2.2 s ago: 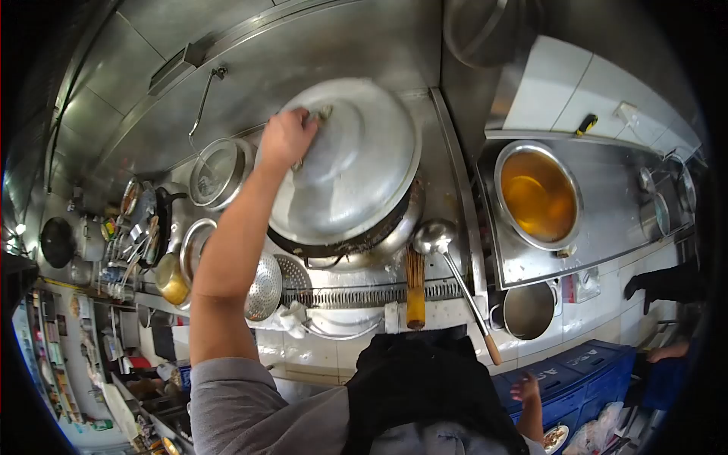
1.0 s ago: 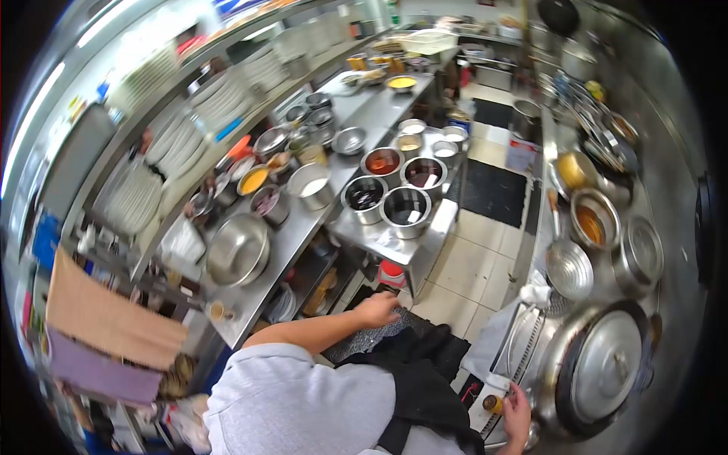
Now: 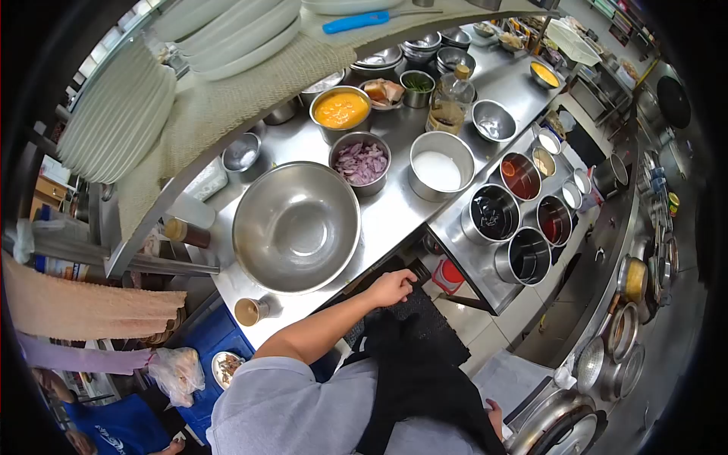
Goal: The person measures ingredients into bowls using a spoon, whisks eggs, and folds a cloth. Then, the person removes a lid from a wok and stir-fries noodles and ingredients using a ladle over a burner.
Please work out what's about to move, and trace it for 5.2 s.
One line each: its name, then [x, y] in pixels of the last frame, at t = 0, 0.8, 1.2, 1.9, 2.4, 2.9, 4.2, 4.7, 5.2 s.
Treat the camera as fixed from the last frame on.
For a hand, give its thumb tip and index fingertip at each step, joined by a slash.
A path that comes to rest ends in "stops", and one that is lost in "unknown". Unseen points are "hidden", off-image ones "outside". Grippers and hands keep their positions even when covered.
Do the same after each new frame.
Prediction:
long-handled seasoning spoon: hidden [535, 139] [535, 139] [535, 139] [533, 138] [574, 138] [619, 197] [618, 190] [618, 178]
left hand: [409, 288]/[413, 281] [554, 307]/[563, 301] [585, 281]/[584, 277] [575, 135]/[572, 133] [530, 139]/[528, 142] [570, 139]/[566, 144] [621, 208]/[615, 208] [618, 198]/[614, 197] [620, 188]/[616, 187]
right hand: [484, 411]/[487, 398] [572, 365]/[573, 348] [589, 346]/[587, 330] [629, 279]/[624, 272] [642, 162]/[637, 154] [622, 155]/[617, 152] [584, 115]/[578, 116] [579, 117]/[572, 120] [575, 115]/[569, 117]

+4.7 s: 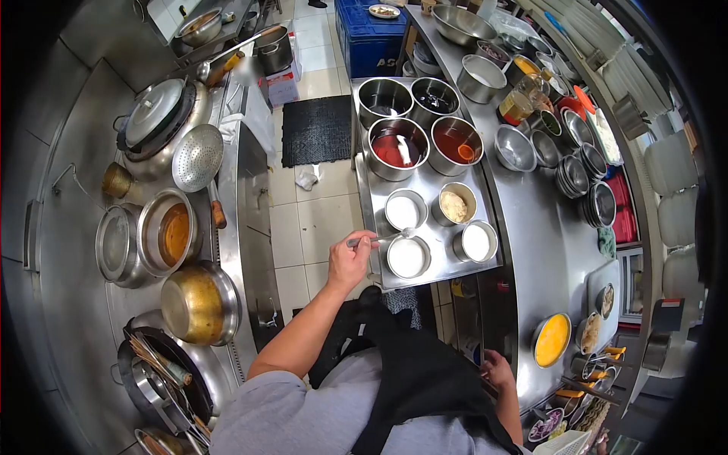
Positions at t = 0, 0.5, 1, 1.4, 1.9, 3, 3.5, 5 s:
long-handled seasoning spoon: [381, 239] [405, 234] [402, 233] [397, 219] [394, 218] [565, 290] [395, 220] [558, 326]
left hand: [366, 237]/[372, 236] [385, 233]/[389, 231] [389, 229]/[389, 229] [387, 213]/[386, 214] [367, 210]/[372, 212] [556, 279]/[554, 275] [380, 216]/[380, 216] [550, 308]/[546, 306]
right hand: [484, 364]/[484, 352] [486, 367]/[486, 355] [474, 384]/[473, 373] [477, 374]/[477, 363] [474, 376]/[473, 368] [456, 417]/[458, 408] [475, 384]/[475, 373] [458, 428]/[461, 420]

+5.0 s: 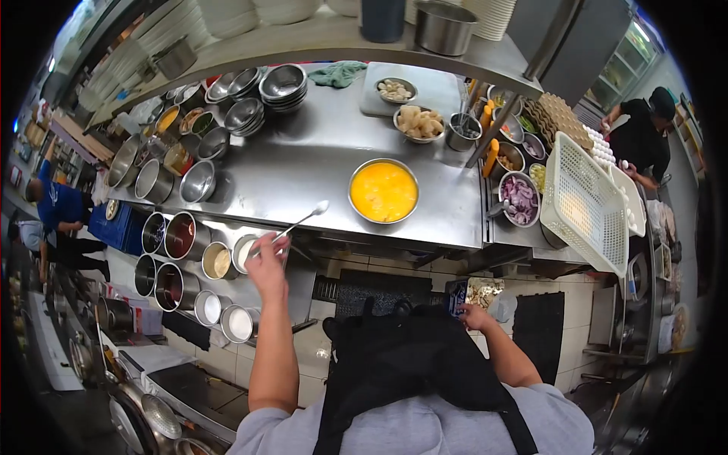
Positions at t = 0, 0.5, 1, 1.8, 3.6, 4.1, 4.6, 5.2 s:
long-handled seasoning spoon: [296, 225] [226, 251] [184, 337] [233, 267] hidden [204, 318] stops
left hand: [267, 236]/[273, 234] [216, 259]/[218, 255] [175, 345]/[179, 343] [218, 272]/[225, 270] [188, 321]/[193, 320] [205, 336]/[196, 340] [240, 336]/[227, 334] [242, 292]/[236, 282]
right hand: [461, 318]/[456, 309] [473, 334]/[469, 325] [419, 296]/[413, 290] [423, 316]/[419, 307] [433, 309]/[431, 308] [463, 132]/[459, 122] [468, 92]/[471, 93] [475, 141]/[479, 135]

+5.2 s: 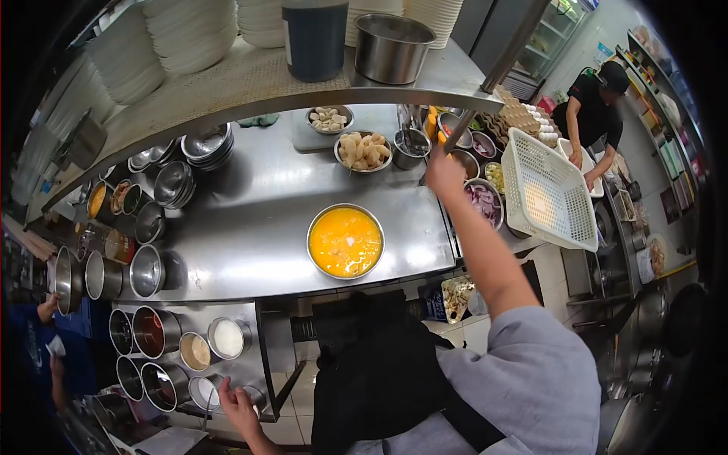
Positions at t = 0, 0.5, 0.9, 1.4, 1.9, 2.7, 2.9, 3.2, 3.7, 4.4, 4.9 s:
metal whisking fork: hidden [374, 235] [372, 256] [371, 253] [374, 231] [372, 237] [372, 239] [372, 242] [370, 252] [373, 222] [370, 249]
left hand: [239, 388]/[228, 379] [254, 380]/[245, 367] [274, 389]/[268, 375] [281, 368]/[278, 359] [342, 276]/[339, 276] [337, 274]/[334, 277] [337, 274]/[333, 276] [335, 274]/[332, 276] [339, 277]/[334, 278] [348, 278]/[342, 278] [337, 276]/[329, 275]
right hand: [433, 166]/[435, 158] [404, 240]/[405, 237] [386, 257]/[385, 255] [392, 244]/[391, 242] [393, 234]/[391, 233] [394, 233]/[390, 232] [394, 240]/[390, 238] [394, 246]/[390, 244] [392, 239]/[389, 236] [392, 233]/[389, 231] [389, 239]/[386, 238]

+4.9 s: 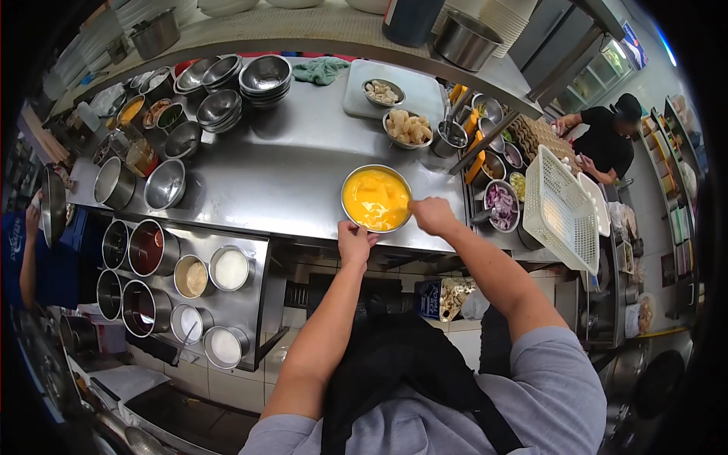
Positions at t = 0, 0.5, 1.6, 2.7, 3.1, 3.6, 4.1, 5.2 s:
metal whisking fork: [402, 208] [409, 192] [409, 197] [408, 204] [403, 219] [403, 208] [406, 186] [411, 202]
left hand: [365, 226]/[358, 224] [379, 232]/[370, 229] [373, 229]/[366, 228] [373, 228]/[369, 227] [371, 227]/[368, 227] [366, 226]/[363, 226] stops

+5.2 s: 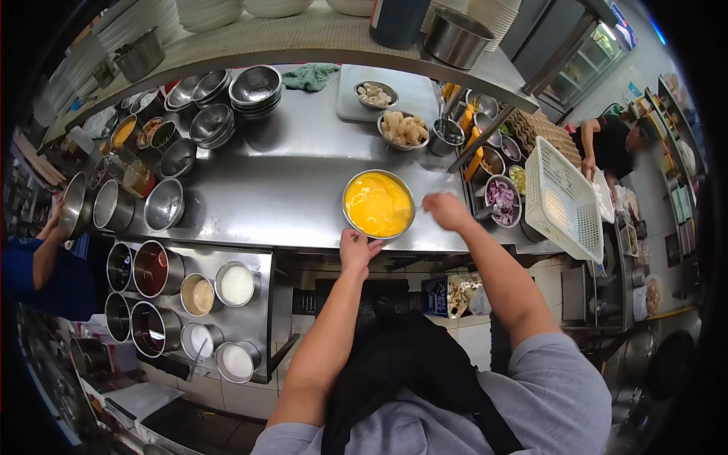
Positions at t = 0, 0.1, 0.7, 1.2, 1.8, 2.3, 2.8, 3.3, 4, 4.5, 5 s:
metal whisking fork: [412, 206] [408, 215] [410, 189] [410, 203] [411, 199] [414, 190] [410, 201] [407, 216] [409, 207] [409, 197] [399, 178]
left hand: [364, 232]/[362, 232] [365, 232]/[362, 232] [362, 231]/[359, 232] [379, 236]/[374, 236] [374, 235]/[372, 236] [373, 235]/[370, 235] [368, 231]/[365, 232] [363, 230]/[362, 231] [359, 224]/[358, 226] [374, 229]/[370, 234] [371, 228]/[369, 231]
right hand: [426, 213]/[423, 213] [424, 221]/[420, 221] [426, 207]/[423, 207] [426, 210]/[424, 211] [427, 204]/[423, 202] [429, 209]/[425, 208] [424, 208]/[422, 209] [419, 218]/[419, 219] [425, 203]/[422, 203] [426, 186]/[420, 187] [413, 182]/[412, 182]

